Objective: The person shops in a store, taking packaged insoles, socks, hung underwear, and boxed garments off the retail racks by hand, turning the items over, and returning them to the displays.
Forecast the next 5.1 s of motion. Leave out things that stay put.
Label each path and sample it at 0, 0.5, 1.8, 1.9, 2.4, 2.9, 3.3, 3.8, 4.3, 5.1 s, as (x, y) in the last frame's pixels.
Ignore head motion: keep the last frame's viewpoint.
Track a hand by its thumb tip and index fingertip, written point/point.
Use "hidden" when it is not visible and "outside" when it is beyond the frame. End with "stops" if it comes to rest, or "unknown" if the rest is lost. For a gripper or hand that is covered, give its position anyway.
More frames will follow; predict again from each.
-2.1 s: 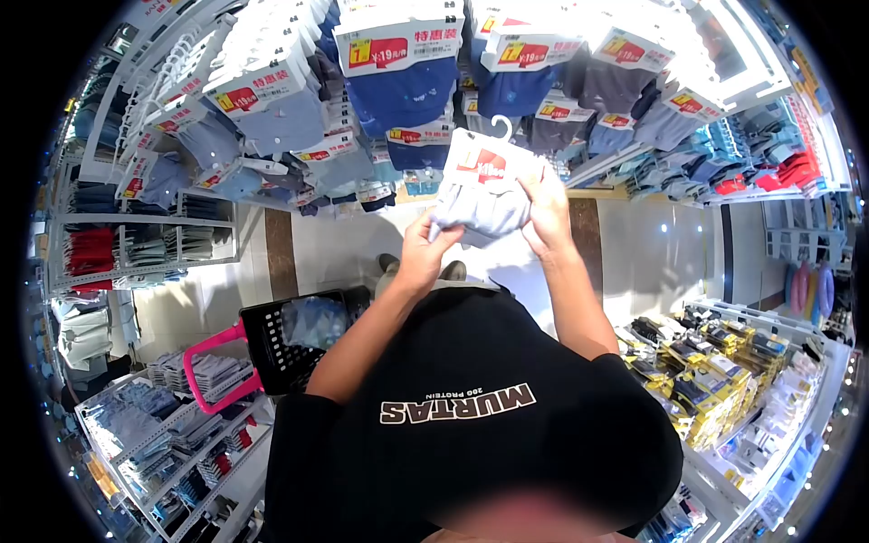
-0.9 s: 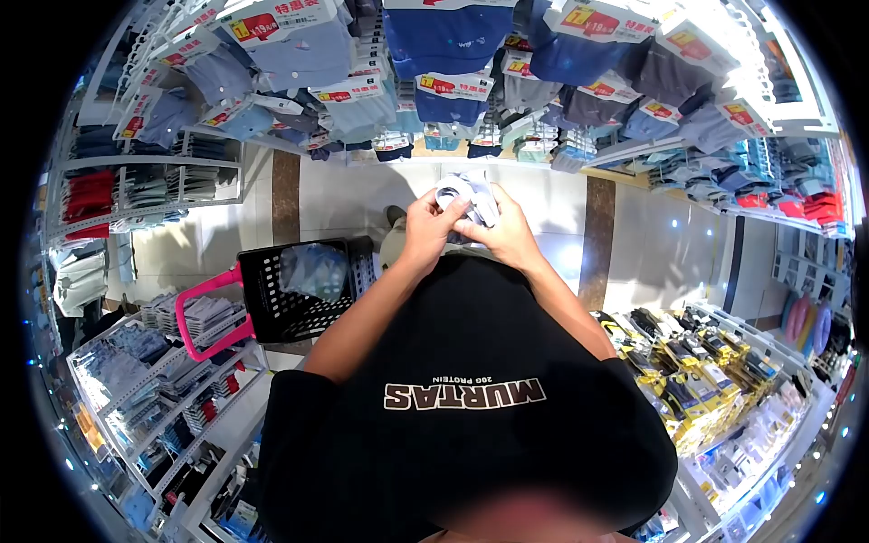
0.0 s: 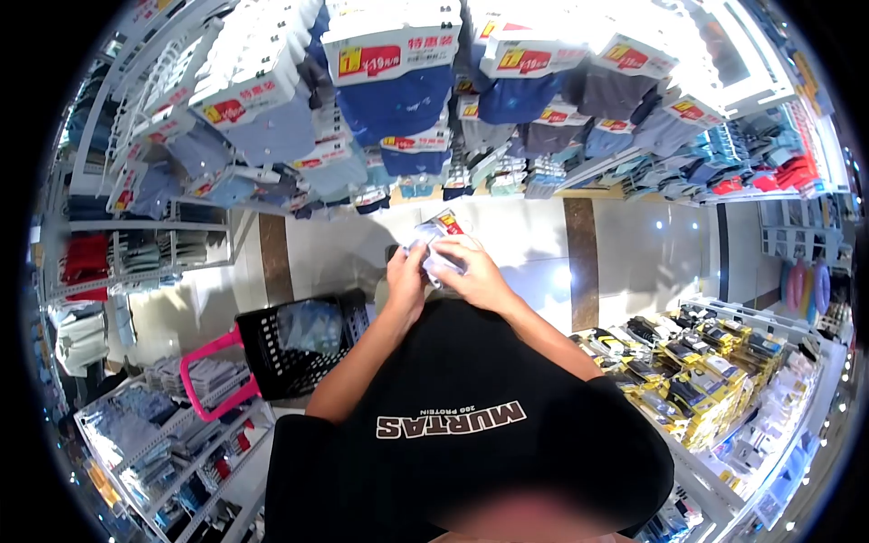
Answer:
light grey underwear on hanger card: (434, 244) (471, 222) (557, 103) (557, 103) (557, 103) (557, 103) (557, 103) hidden hidden hidden
white socks in blue-green pack: hidden hidden hidden hidden (661, 511) (661, 511) (661, 510) (663, 496) (668, 487) (652, 473)
left hand: (422, 243)/(425, 237) (451, 225)/(466, 208) (445, 215)/(448, 219) (459, 223)/(461, 225) (556, 293)/(551, 292) (570, 383)/(565, 380) (585, 400)/(580, 397) (634, 391)/(626, 390) (656, 401)/(650, 401) (657, 415)/(647, 415)
right hand: (439, 269)/(441, 242) (497, 206)/(486, 193) (535, 182)/(541, 183) (538, 230)/(548, 231) (615, 364)/(615, 363) (637, 462)/(636, 469) (657, 497)/(649, 511) (663, 494)/(664, 492) (669, 493)/(674, 489) (658, 474)/(663, 455)

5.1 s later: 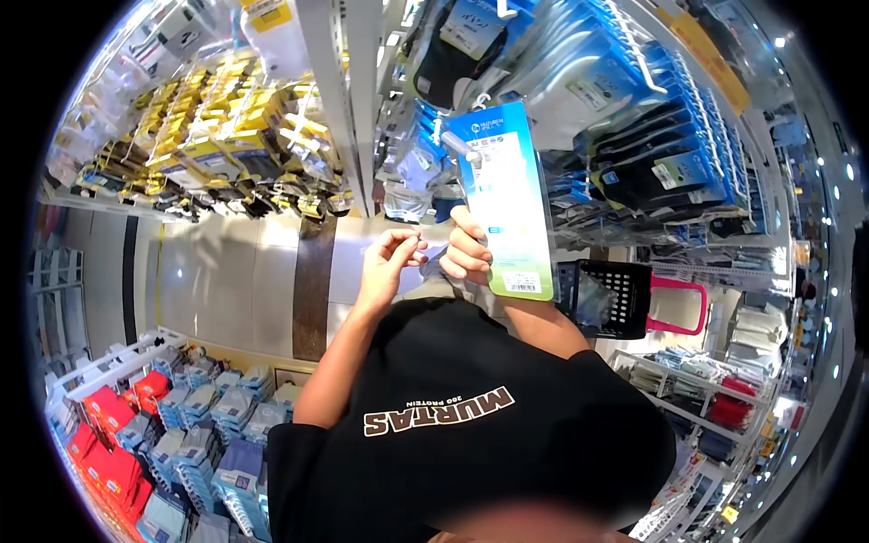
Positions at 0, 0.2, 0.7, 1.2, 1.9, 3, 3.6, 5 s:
white socks in blue-green pack: (505, 201) (413, 212) (410, 206) (480, 78) (458, 65) stops
pale socks in blue-green pack: hidden hidden hidden (401, 154) (415, 160) (400, 236) (377, 254) (425, 175)
left hand: (411, 237)/(418, 235) (362, 229)/(396, 225) (389, 232)/(393, 223) (390, 242)/(394, 238) (381, 252)/(385, 251) (383, 250)/(357, 230) (349, 246)/(378, 236) (393, 255)/(398, 255)
right hand: (513, 208)/(490, 236) (438, 199)/(432, 213) (430, 204)/(430, 205) (506, 90)/(504, 92) (438, 175)/(445, 168) (409, 247)/(410, 229) (387, 269)/(383, 250) (495, 194)/(508, 189)

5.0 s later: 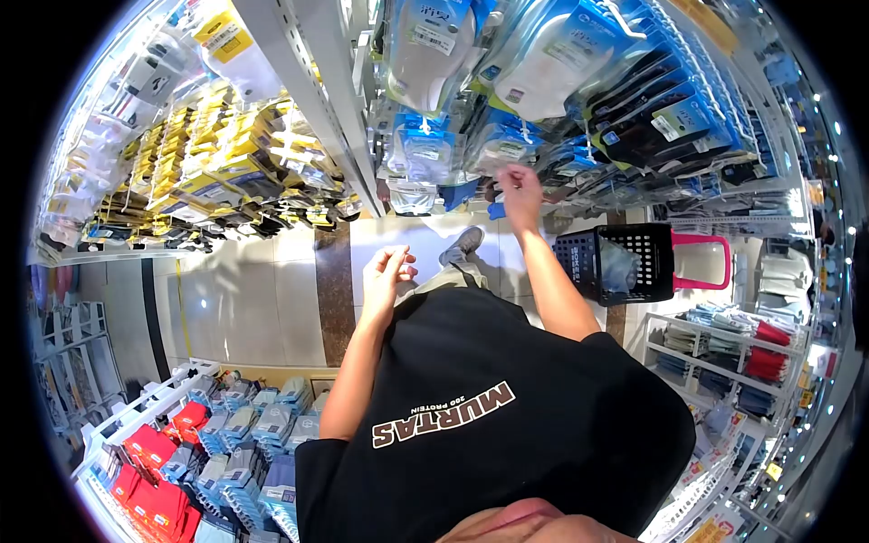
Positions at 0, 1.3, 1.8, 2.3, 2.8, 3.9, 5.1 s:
white socks in blue-green pack: (502, 147) (503, 244) (533, 238) (574, 232) (549, 236) (537, 153) (537, 153)
white ankle socks in blue-green pack: (554, 65) (554, 65) (554, 65) (554, 65) (554, 65) (554, 65) (574, 200)
left hand: (403, 251)/(408, 251) (486, 253)/(492, 247) (552, 259)/(544, 238) (589, 273)/(589, 263) (544, 242)/(539, 234) (517, 251)/(515, 250) (535, 230)/(536, 226)
right hand: (496, 173)/(509, 166) (552, 210)/(544, 208) (556, 230)/(548, 211) (581, 223)/(552, 215) (563, 234)/(567, 209) (554, 164)/(563, 147) (599, 200)/(594, 199)

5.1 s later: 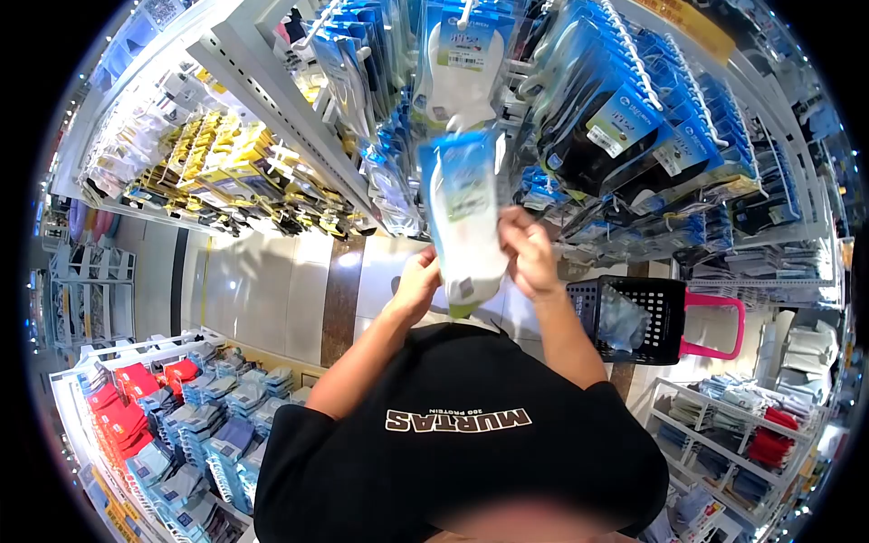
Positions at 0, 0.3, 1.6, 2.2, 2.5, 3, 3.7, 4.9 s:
white ankle socks in blue-green pack: (466, 220) (469, 287) (475, 244) (486, 207) (484, 110) (453, 82) stops
black ankle socks in blue-green pack: (603, 138) (603, 138) (603, 138) (603, 138) (603, 138) (603, 138) (598, 147) (490, 268)
left hand: (449, 253)/(458, 251) (464, 271)/(479, 263) (485, 268)/(486, 263) (451, 252)/(454, 244) (450, 266)/(454, 261) (463, 278)/(468, 277) (469, 280)/(471, 280) (472, 262)/(470, 262)
right hand: (503, 222)/(498, 222) (475, 280)/(458, 281) (483, 284)/(488, 263) (510, 203)/(510, 200) (511, 113)/(514, 104) (511, 128)/(525, 106) (617, 168)/(620, 162) (519, 265)/(496, 267)

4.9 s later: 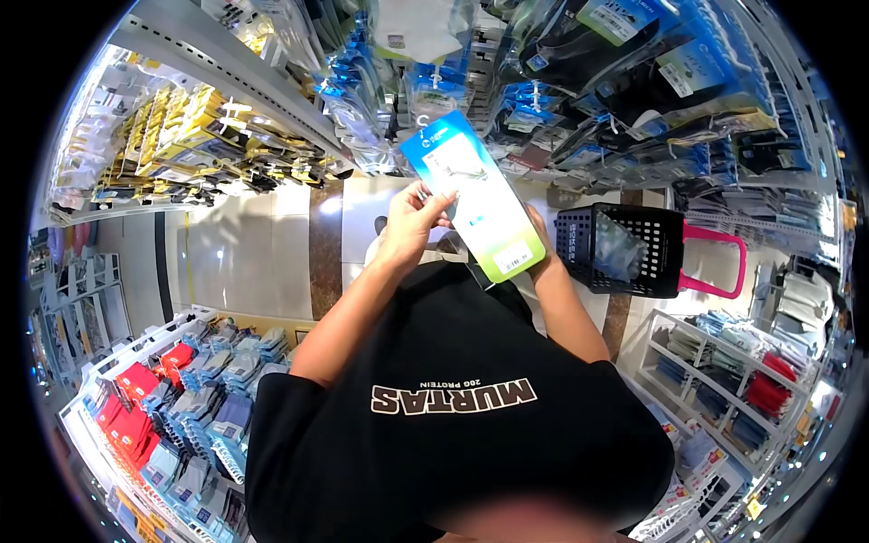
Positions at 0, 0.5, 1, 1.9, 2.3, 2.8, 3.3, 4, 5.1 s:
black ankle socks in blue-green pack: (474, 198) (491, 187) (464, 184) (617, 64) (596, 51) stops
black socks in blue-green pack: hidden hidden hidden hidden (543, 116) (543, 116) (532, 146) (477, 196) (493, 195)
left hand: (451, 193)/(449, 193) (440, 182)/(435, 178) (450, 186)/(462, 186) (461, 212)/(468, 214) (458, 215)/(462, 216) (458, 217)/(462, 220) (449, 211)/(453, 211) (455, 204)/(457, 206) (468, 201)/(463, 193)
right hand: (508, 193)/(481, 196) (519, 202)/(505, 190) (492, 209)/(497, 190) (631, 87)/(632, 79) (596, 79)/(605, 81) (540, 129)/(561, 120) (547, 147)/(547, 146) (519, 178)/(513, 171) (496, 197)/(475, 188)

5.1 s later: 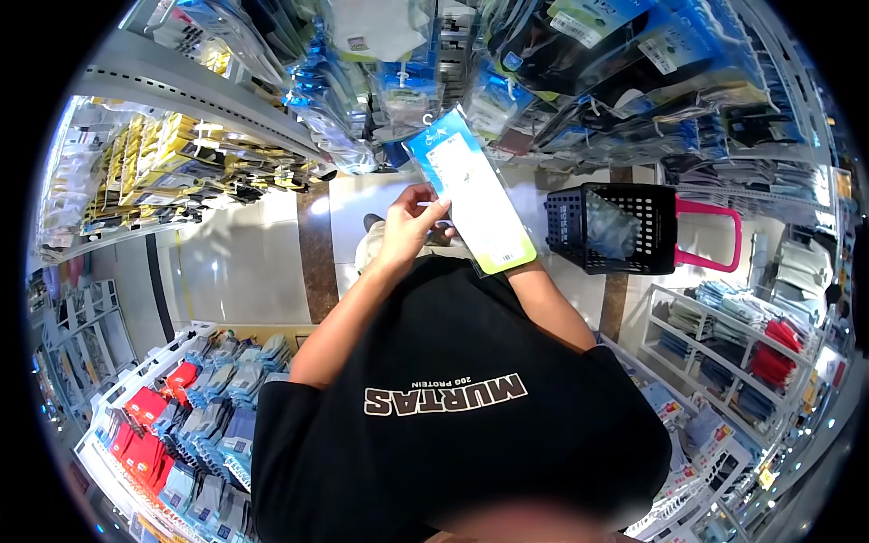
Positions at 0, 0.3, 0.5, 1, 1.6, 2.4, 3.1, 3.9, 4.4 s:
black socks in blue-green pack: (471, 193) (454, 203) (461, 199) (513, 151) (497, 121) hidden hidden hidden hidden
dark socks in blue-green pack: hidden hidden hidden hidden hidden hidden (581, 141) (593, 196) (610, 193)
left hand: (447, 200)/(441, 192) (434, 194)/(443, 193) (451, 203)/(454, 194) (425, 223)/(422, 216) (349, 249)/(347, 252) (444, 185)/(440, 184) (582, 147)/(571, 148) (588, 216)/(584, 212) (619, 234)/(612, 205)
right hand: (475, 192)/(454, 185) (451, 202)/(474, 170) (479, 181)/(485, 165) (529, 149)/(530, 144) (499, 174)/(507, 169) (579, 122)/(602, 112) (595, 134)/(593, 129) (611, 184)/(602, 185) (621, 180)/(589, 171)

